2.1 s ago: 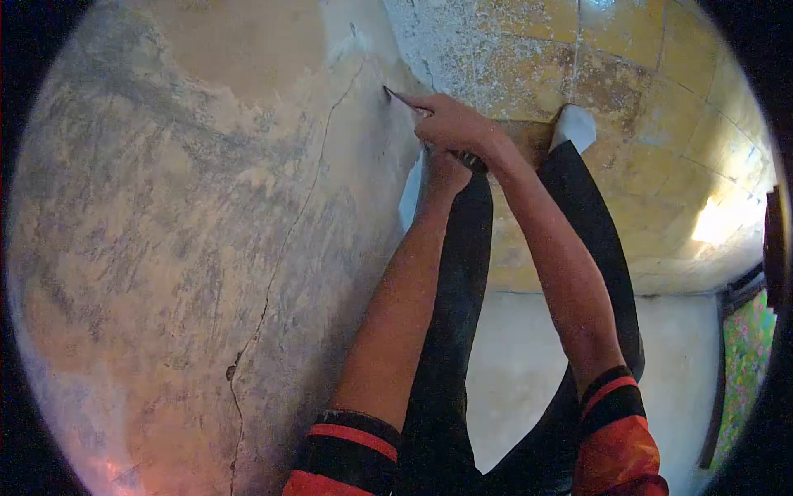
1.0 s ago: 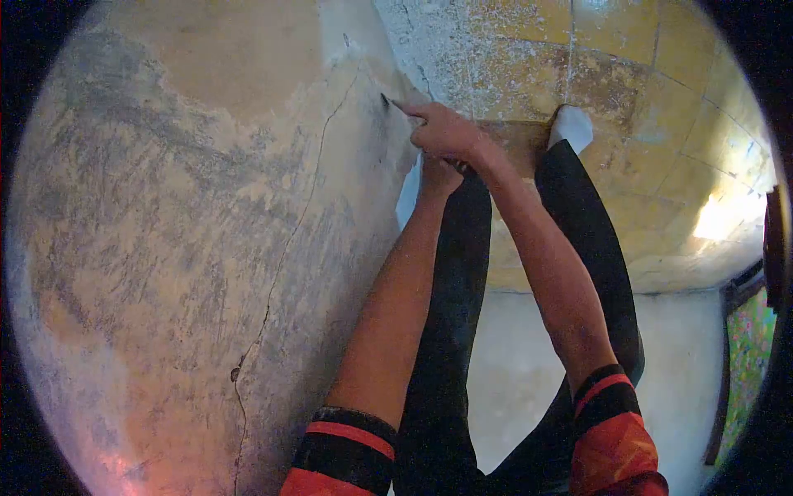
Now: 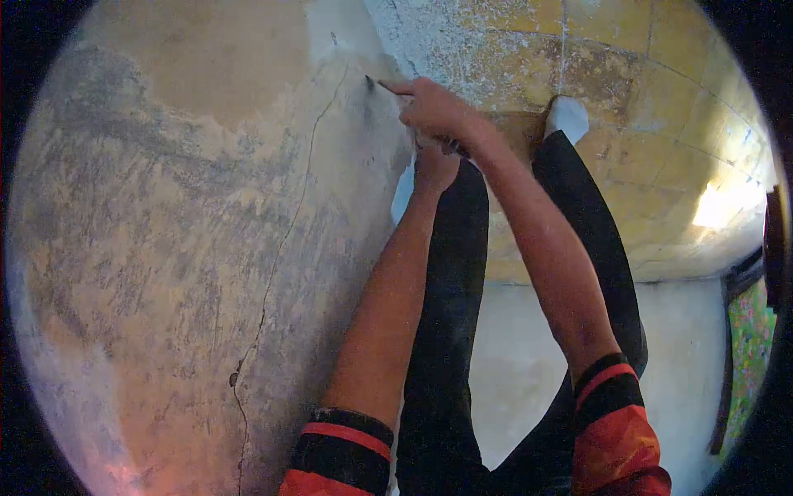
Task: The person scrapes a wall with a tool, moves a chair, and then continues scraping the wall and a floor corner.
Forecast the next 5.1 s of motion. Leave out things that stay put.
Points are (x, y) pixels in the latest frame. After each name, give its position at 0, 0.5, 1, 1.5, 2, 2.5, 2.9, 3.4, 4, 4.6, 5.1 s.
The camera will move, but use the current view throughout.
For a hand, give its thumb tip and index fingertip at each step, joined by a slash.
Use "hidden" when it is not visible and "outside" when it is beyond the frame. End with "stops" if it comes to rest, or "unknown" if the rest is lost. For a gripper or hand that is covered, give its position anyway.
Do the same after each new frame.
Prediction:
black-handled metal scraper: (409, 104) (408, 115) (408, 102) (409, 99) (407, 100) (406, 103) (401, 76) (407, 115) (366, 183) (363, 166) (359, 150)
scraper with reddish-brown wooden handle: hidden hidden (432, 141) (436, 138) (441, 141) (447, 144) (451, 146) hidden hidden hidden hidden
left hand: (457, 147)/(447, 136) (462, 145)/(455, 126) (451, 146)/(439, 148) (455, 146)/(444, 138) (458, 142)/(448, 133) (466, 141)/(456, 126) (468, 147)/(459, 147) (462, 142)/(452, 143) (481, 163)/(466, 156) (432, 156)/(453, 153) (418, 151)/(445, 145)
right hand: (415, 114)/(387, 86) (411, 121)/(383, 91) (408, 113)/(383, 86) (414, 112)/(384, 80) (414, 116)/(382, 83) (400, 102)/(369, 65) (401, 90)/(373, 59) (400, 119)/(374, 81) (361, 187)/(309, 129) (360, 154)/(307, 106) (353, 142)/(301, 97)

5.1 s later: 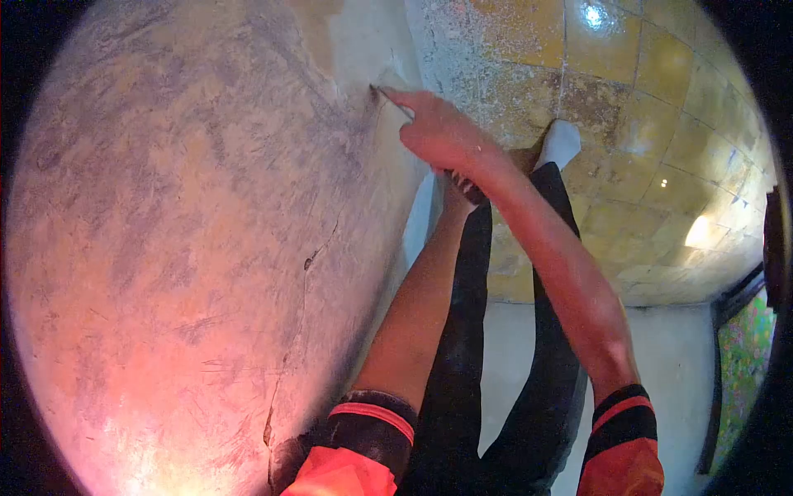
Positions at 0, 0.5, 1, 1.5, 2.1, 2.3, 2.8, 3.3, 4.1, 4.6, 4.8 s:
black-handled metal scraper: (418, 129) (418, 130) (420, 124) (421, 123) (417, 127) (417, 123) (420, 121) (423, 120) (422, 117) (423, 112) (424, 109)
left hand: (441, 153)/(463, 150) (438, 153)/(451, 152) (483, 176)/(478, 157) (478, 156)/(473, 149) (478, 174)/(473, 154) (479, 169)/(475, 148) (429, 143)/(443, 140) (451, 149)/(469, 145) (473, 161)/(475, 159) (482, 168)/(474, 155) (480, 163)/(473, 158)
right hand: (416, 122)/(381, 87) (414, 120)/(384, 87) (418, 120)/(386, 93) (416, 114)/(383, 83) (413, 126)/(380, 98) (418, 119)/(381, 87) (417, 119)/(382, 90) (423, 114)/(386, 84) (419, 114)/(386, 88) (418, 107)/(386, 83) (420, 102)/(389, 80)

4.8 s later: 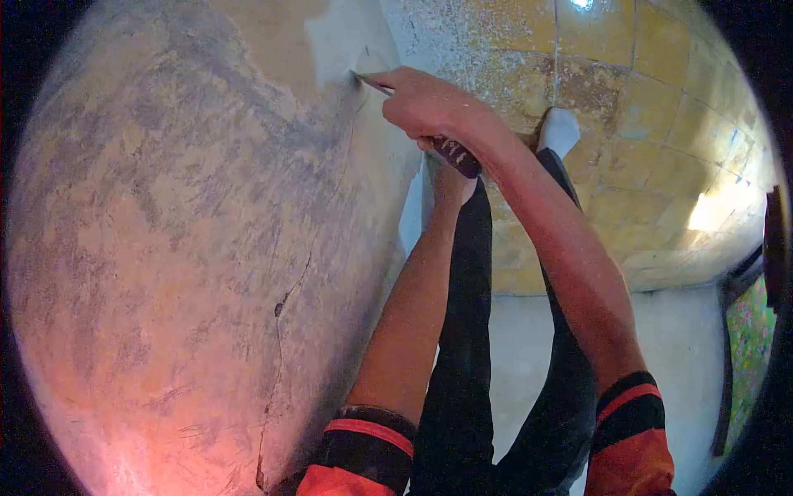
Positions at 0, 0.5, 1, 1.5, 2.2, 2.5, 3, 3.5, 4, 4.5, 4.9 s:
black-handled metal scraper: (404, 109) (404, 99) (406, 104) (409, 103) (406, 83) (408, 99) (408, 98) (409, 89) (580, 199) (701, 209) (451, 81)
scraper with reddish-brown wooden handle: hidden (449, 158) (449, 159) (450, 159) (456, 155) (460, 157) (460, 153) (460, 153) (486, 209) (494, 200) (494, 164)
left hand: (474, 160)/(466, 154) (467, 163)/(455, 163) (470, 150)/(461, 142) (467, 167)/(455, 164) (470, 154)/(461, 158) (476, 151)/(464, 152) (476, 150)/(465, 151) (480, 160)/(465, 149) (508, 229)/(494, 238) (526, 219)/(511, 215) (537, 181)/(521, 176)
right hand: (399, 102)/(364, 81) (398, 91)/(365, 70) (399, 99)/(366, 77) (403, 97)/(368, 72) (402, 85)/(372, 62) (402, 92)/(370, 68) (405, 97)/(368, 70) (404, 93)/(377, 77) (581, 202)/(574, 169) (696, 202)/(693, 158) (433, 91)/(386, 39)

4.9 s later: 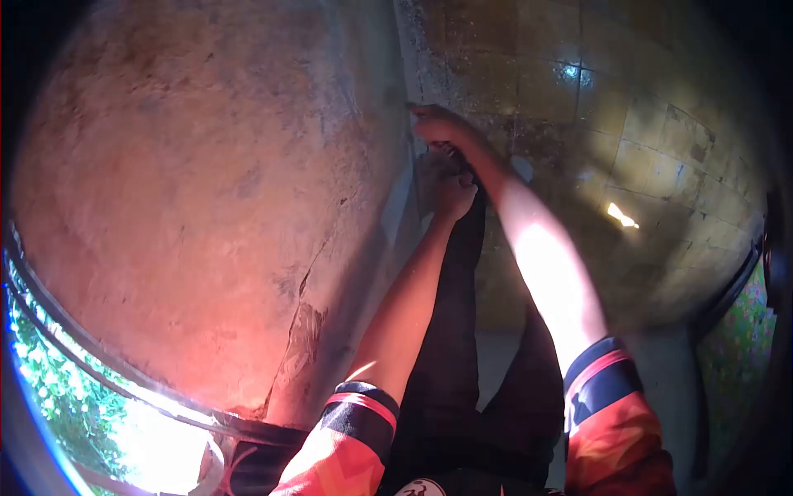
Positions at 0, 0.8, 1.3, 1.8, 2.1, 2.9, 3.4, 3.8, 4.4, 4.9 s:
black-handled metal scraper: (430, 129) (401, 154) (399, 151) (399, 164) (401, 156) (442, 151) (658, 230) (644, 94) (460, 82) (362, 124)
scraper with reddish-brown wooden handle: (454, 175) (442, 166) (445, 170) (439, 166) (439, 163) (434, 173) (442, 172) (528, 180) (455, 136) (374, 134)
left hand: (476, 182)/(470, 183) (451, 181)/(441, 177) (454, 183)/(443, 177) (449, 176)/(436, 169) (450, 176)/(436, 170) (455, 179)/(446, 180) (461, 180)/(457, 181) (544, 168)/(538, 158) (453, 119)/(464, 120) (360, 115)/(367, 108)
right hand: (421, 133)/(404, 107) (395, 151)/(379, 127) (392, 151)/(379, 130) (393, 150)/(377, 128) (396, 151)/(379, 131) (436, 147)/(433, 127) (655, 236)/(653, 203) (650, 105)/(626, 75) (475, 95)/(431, 68) (379, 121)/(384, 124)

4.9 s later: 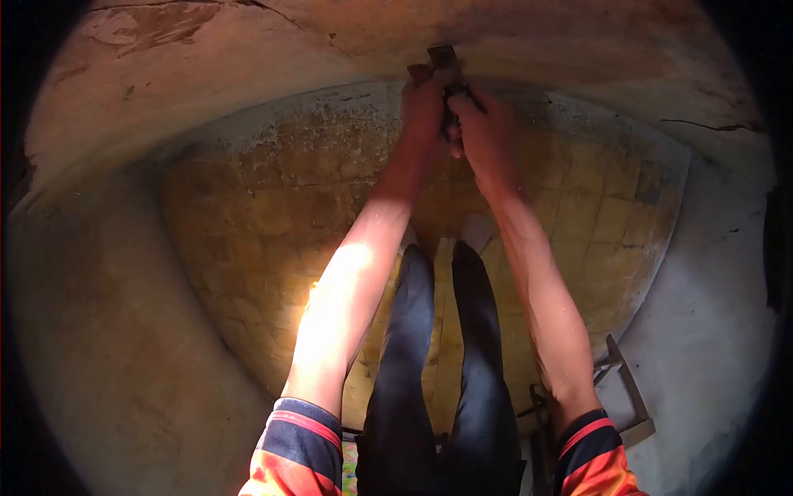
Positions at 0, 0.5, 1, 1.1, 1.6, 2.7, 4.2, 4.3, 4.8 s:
black-handled metal scraper: (452, 82) (443, 80) (482, 151) (489, 180) (537, 191) (498, 85) (502, 93) (507, 84) (491, 88)
scraper with reddish-brown wooden handle: (424, 82) (416, 73) (449, 132) (452, 156) (506, 182) (456, 76) (453, 75) (456, 71) (439, 68)
left hand: (450, 74)/(454, 80) (444, 66)/(443, 74) (463, 115)/(463, 112) (467, 145)/(466, 139) (519, 168)/(524, 175) (464, 74)/(471, 79) (465, 73)/(462, 71) (466, 70)/(462, 67) (448, 69)/(443, 62)
right hand: (456, 101)/(447, 101) (448, 89)/(436, 86) (487, 163)/(476, 155) (489, 192)/(483, 177) (551, 208)/(533, 180) (494, 108)/(487, 81) (497, 116)/(489, 96) (503, 108)/(493, 87) (484, 105)/(482, 97)

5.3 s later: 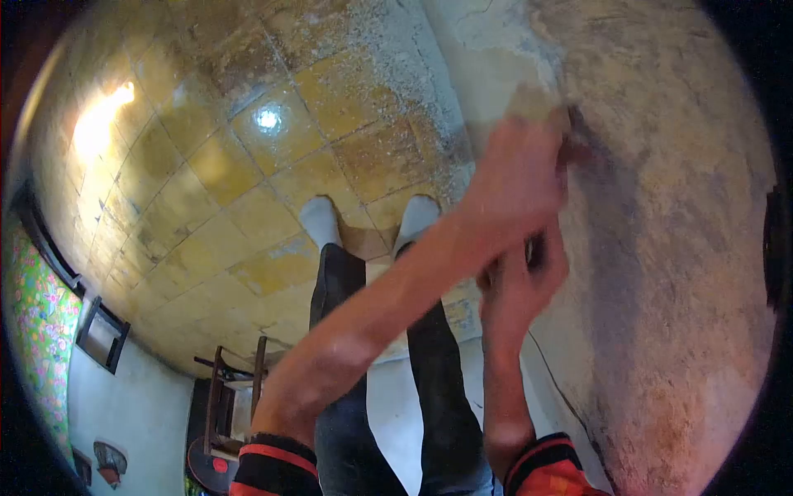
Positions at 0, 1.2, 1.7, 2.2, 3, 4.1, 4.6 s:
black-handled metal scraper: (540, 218) (524, 147) (520, 158) (532, 169) (509, 172) (549, 177) (539, 176)
scraper with reddish-brown wooden handle: (549, 129) (517, 69) (522, 81) (536, 92) (504, 106) (530, 109) (527, 97)
left hand: (553, 146)/(562, 132) (535, 104)/(537, 95) (535, 111)/(543, 98) (533, 108)/(544, 96) (512, 121)/(502, 118) (556, 118)/(538, 117) (541, 109)/(528, 104)
right hand: (509, 216)/(513, 201) (496, 176)/(499, 162) (490, 182)/(496, 168) (493, 182)/(498, 153) (485, 198)/(490, 165) (518, 200)/(548, 151) (499, 178)/(528, 138)

